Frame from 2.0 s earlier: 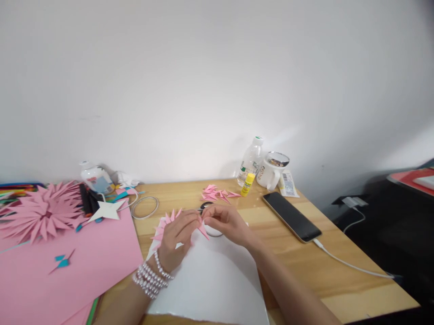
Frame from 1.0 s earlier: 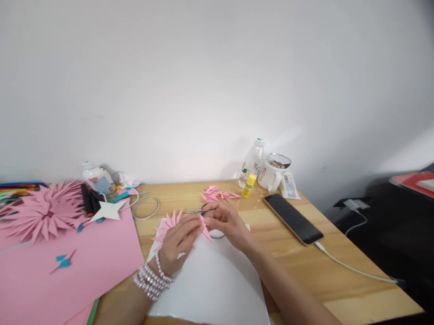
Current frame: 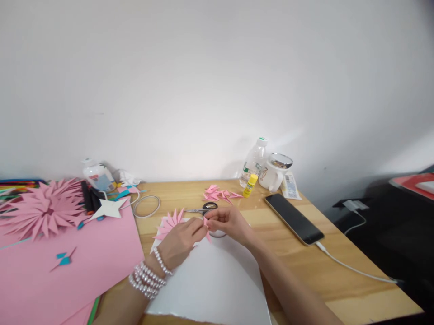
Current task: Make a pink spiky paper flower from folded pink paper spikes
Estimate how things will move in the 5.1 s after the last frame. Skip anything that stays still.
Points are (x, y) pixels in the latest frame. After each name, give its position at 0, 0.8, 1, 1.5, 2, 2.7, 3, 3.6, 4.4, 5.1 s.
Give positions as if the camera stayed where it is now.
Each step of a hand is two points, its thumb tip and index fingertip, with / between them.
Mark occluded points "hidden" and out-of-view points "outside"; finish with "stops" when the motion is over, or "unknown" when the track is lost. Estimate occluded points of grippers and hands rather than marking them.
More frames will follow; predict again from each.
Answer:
folded pink paper spike: (206, 230) (201, 223) (200, 223) (197, 225) stops
folded pink paper spike: hidden hidden (226, 200) (200, 213) (191, 205) (191, 206) (194, 211) (194, 211) (198, 217) (194, 215)
thin roll of white tape: (216, 226) (216, 226) (216, 226) (216, 226) (216, 226) (215, 224) (213, 224) (212, 217) (213, 221) (215, 230)
left hand: (203, 235)/(211, 235) (196, 225)/(202, 228) (195, 225)/(202, 226) (188, 204)/(195, 204) (196, 209)/(196, 215) (198, 210)/(197, 212) (202, 214)/(199, 216) (203, 217)/(201, 215) (206, 222)/(202, 218) (206, 221)/(205, 222)
right hand: (207, 224)/(205, 220) (230, 206)/(221, 202) (232, 205)/(223, 201) (211, 214)/(207, 214) (214, 212)/(208, 204) (219, 209)/(212, 208) (219, 209)/(213, 209) (220, 207)/(216, 200) (212, 214)/(209, 201) (214, 213)/(205, 211)

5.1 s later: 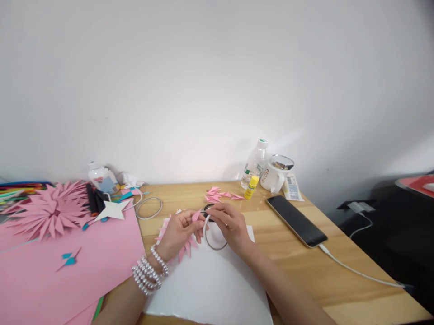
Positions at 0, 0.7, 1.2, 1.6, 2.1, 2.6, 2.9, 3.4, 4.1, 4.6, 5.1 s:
folded pink paper spike: (196, 216) (197, 219) (191, 214) (180, 208) (186, 212) (170, 205) (184, 210) (194, 211) (201, 214) (203, 216) (206, 219)
thin roll of white tape: (216, 231) (217, 234) (213, 232) (210, 222) (211, 213) (235, 199) (234, 203) (232, 209) stops
short strip of white tape: hidden hidden hidden hidden (203, 214) (189, 203) (203, 214) (211, 209) (204, 220) stops
left hand: (208, 222)/(206, 223) (208, 224)/(204, 229) (202, 217)/(198, 223) (194, 207)/(193, 212) (201, 212)/(197, 220) (187, 204)/(187, 212) (200, 212)/(199, 220) (201, 212)/(207, 209) (203, 215)/(208, 213) (204, 215)/(210, 218) (205, 218)/(208, 217)
right hand: (215, 214)/(206, 212) (214, 217)/(206, 215) (215, 214)/(209, 212) (214, 212)/(211, 211) (211, 217)/(213, 224) (229, 203)/(230, 211) (217, 208)/(217, 215) (219, 204)/(220, 212) (210, 217)/(214, 208) stops

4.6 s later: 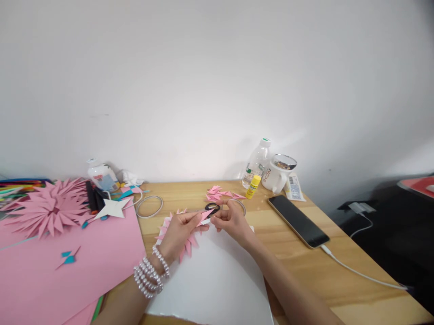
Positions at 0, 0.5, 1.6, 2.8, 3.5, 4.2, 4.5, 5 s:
left hand: (205, 215)/(211, 217) (206, 218)/(209, 216) (209, 225)/(208, 225) (207, 215)/(206, 222) (206, 213)/(206, 219) (208, 216)/(209, 220) (210, 217)/(210, 219) (213, 227)/(214, 210)
right hand: (212, 219)/(217, 206) (211, 219)/(216, 207) (211, 222)/(209, 214) (209, 217)/(212, 214) (209, 220)/(214, 206) (210, 221)/(215, 207) stops

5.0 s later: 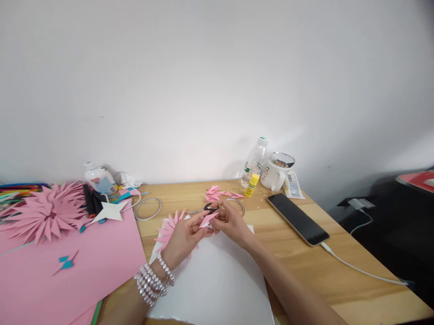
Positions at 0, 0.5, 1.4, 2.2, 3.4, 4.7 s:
folded pink paper spike: (207, 219) (207, 218) (205, 220) (204, 226) (206, 222) (205, 228)
left hand: (212, 228)/(212, 210) (212, 225)/(214, 213) (209, 224)/(208, 223) (202, 220)/(206, 232) (208, 224)/(205, 217) (206, 225)/(206, 217)

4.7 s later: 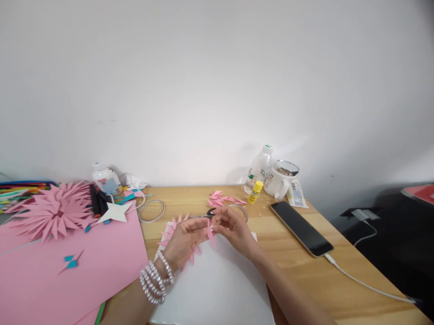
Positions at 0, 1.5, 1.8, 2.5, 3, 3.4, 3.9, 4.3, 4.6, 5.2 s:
folded pink paper spike: (211, 234) (213, 235) (214, 235) (210, 231) (208, 236) (212, 255) (214, 281) stops
folded pink paper spike: (239, 201) (239, 201) (239, 201) (239, 201) (239, 201) (239, 201) (236, 203) (209, 232) (203, 224) (197, 217)
thin roll of white tape: (237, 215) (237, 215) (237, 215) (237, 215) (237, 215) (237, 215) (237, 215) (237, 215) (234, 218) (215, 207)
left hand: (211, 230)/(211, 222) (215, 233)/(218, 228) (213, 231)/(217, 225) (211, 228)/(208, 216) (212, 231)/(210, 224) (219, 246)/(219, 246) (211, 225)/(213, 226) (211, 223)/(214, 227) (205, 217)/(208, 222) (207, 219)/(205, 216)
right hand: (214, 227)/(215, 215) (212, 228)/(216, 215) (212, 226)/(214, 213) (211, 229)/(212, 213) (216, 218)/(217, 208) (247, 211)/(241, 195) (236, 206)/(237, 193) (217, 228)/(215, 204) (227, 222)/(228, 199) (221, 217)/(230, 196)

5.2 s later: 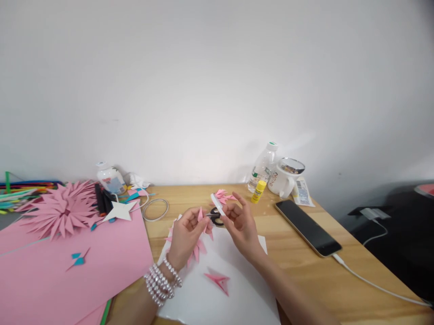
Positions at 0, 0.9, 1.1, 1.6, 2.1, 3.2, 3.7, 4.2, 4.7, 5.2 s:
folded pink paper spike: (201, 216) (195, 217) (196, 218) (197, 218) (201, 220) (197, 219) (193, 213) (197, 216) (202, 220) (206, 221)
thin roll of white tape: (218, 206) (213, 216) (219, 211) (220, 213) (220, 215) (225, 219) (232, 207) (224, 227) (222, 228) (223, 231)
short strip of white tape: hidden hidden (210, 218) (212, 217) (216, 219) (216, 223) (211, 220) (214, 217) (218, 211) hidden
left hand: (210, 217)/(208, 215) (207, 218)/(202, 224) (206, 220)/(202, 220) (210, 219)/(206, 216) (216, 225)/(209, 225) (213, 227)/(200, 225) (206, 219)/(197, 217) (209, 218)/(207, 216) (209, 214)/(214, 216) (214, 222)/(216, 214)
right hand: (224, 216)/(233, 194) (217, 229)/(221, 204) (220, 221)/(225, 202) (224, 218)/(228, 202) (225, 217)/(232, 205) (221, 221)/(224, 209) (234, 207)/(237, 197) (225, 212)/(224, 201) (228, 211)/(233, 200) (237, 207)/(244, 199)

